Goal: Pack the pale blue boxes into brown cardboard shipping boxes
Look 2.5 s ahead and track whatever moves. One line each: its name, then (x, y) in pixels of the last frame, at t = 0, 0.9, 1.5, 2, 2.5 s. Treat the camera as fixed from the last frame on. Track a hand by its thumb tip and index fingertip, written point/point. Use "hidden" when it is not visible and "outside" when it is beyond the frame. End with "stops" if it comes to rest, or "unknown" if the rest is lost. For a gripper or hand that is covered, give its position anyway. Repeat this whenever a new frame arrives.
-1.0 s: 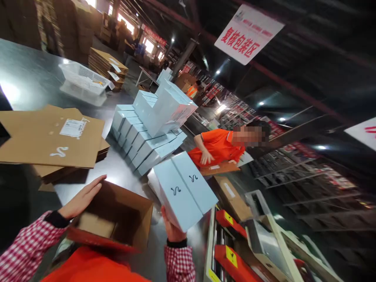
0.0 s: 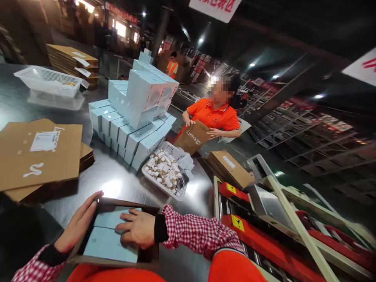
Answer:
brown cardboard shipping box: (116, 233) (127, 236) (140, 230) (135, 231) (141, 232)
pair of pale blue boxes: (112, 233) (142, 232) stops
left hand: (98, 201)/(103, 194) (110, 207)/(112, 200) (115, 205)/(115, 197) (114, 205)/(114, 198) (118, 205)/(117, 198)
right hand: (135, 247)/(124, 240) (130, 225)/(126, 217) (185, 171)/(184, 170) (123, 243)/(115, 229) (186, 174)/(187, 175)

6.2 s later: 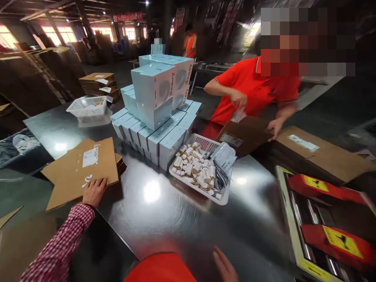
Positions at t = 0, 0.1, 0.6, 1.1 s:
brown cardboard shipping box: (84, 172) (88, 189) (119, 249) (155, 266)
left hand: (105, 185)/(107, 181) (121, 201)/(122, 195) (112, 201)/(97, 185) (125, 202)/(123, 180)
right hand: (217, 254)/(214, 249) (190, 229)/(176, 230) (182, 275)/(164, 246) (185, 218)/(176, 206)

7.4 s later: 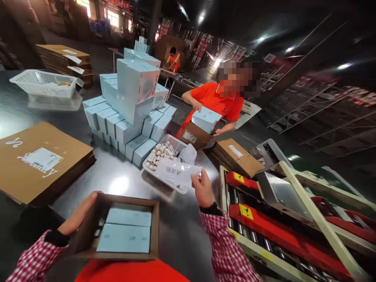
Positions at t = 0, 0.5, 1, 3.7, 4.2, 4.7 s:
brown cardboard shipping box: (117, 227) (123, 226) (125, 233) hidden hidden hidden
white sachets with printed characters: (178, 174) (121, 226) (121, 226) hidden hidden hidden
brown cardboard shipping box: (40, 161) (40, 161) (40, 161) (102, 200) (119, 223) (118, 235)
left hand: (96, 194)/(103, 194) (96, 195)/(102, 192) (93, 264)/(105, 236) unknown
right hand: (189, 175)/(187, 171) (157, 216)/(157, 203) (137, 224)/(147, 200) (135, 194)/(126, 187) (145, 250)/(134, 235) (162, 208)/(152, 187)

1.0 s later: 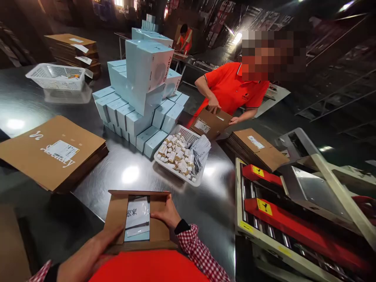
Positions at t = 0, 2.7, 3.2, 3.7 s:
brown cardboard shipping box: (52, 150) (118, 192) (134, 214) (135, 226)
right hand: (151, 215)/(160, 192) (149, 188)/(139, 179) (162, 244)/(149, 227) (177, 203)/(166, 181)

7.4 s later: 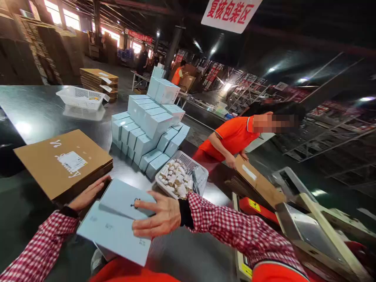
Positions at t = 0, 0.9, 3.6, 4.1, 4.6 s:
brown cardboard shipping box: (101, 227) (126, 226) (133, 228) (134, 237) (134, 234)
pair of pale blue boxes: (119, 221) (137, 217) stops
left hand: (107, 182)/(109, 176) (109, 195)/(112, 187) (115, 200)/(116, 193) (101, 264)/(106, 228) (113, 246)/(120, 201)
right hand: (147, 234)/(138, 239) (160, 187)/(155, 182) (152, 226)/(155, 208) (147, 223)/(155, 208) (146, 226)/(153, 212)

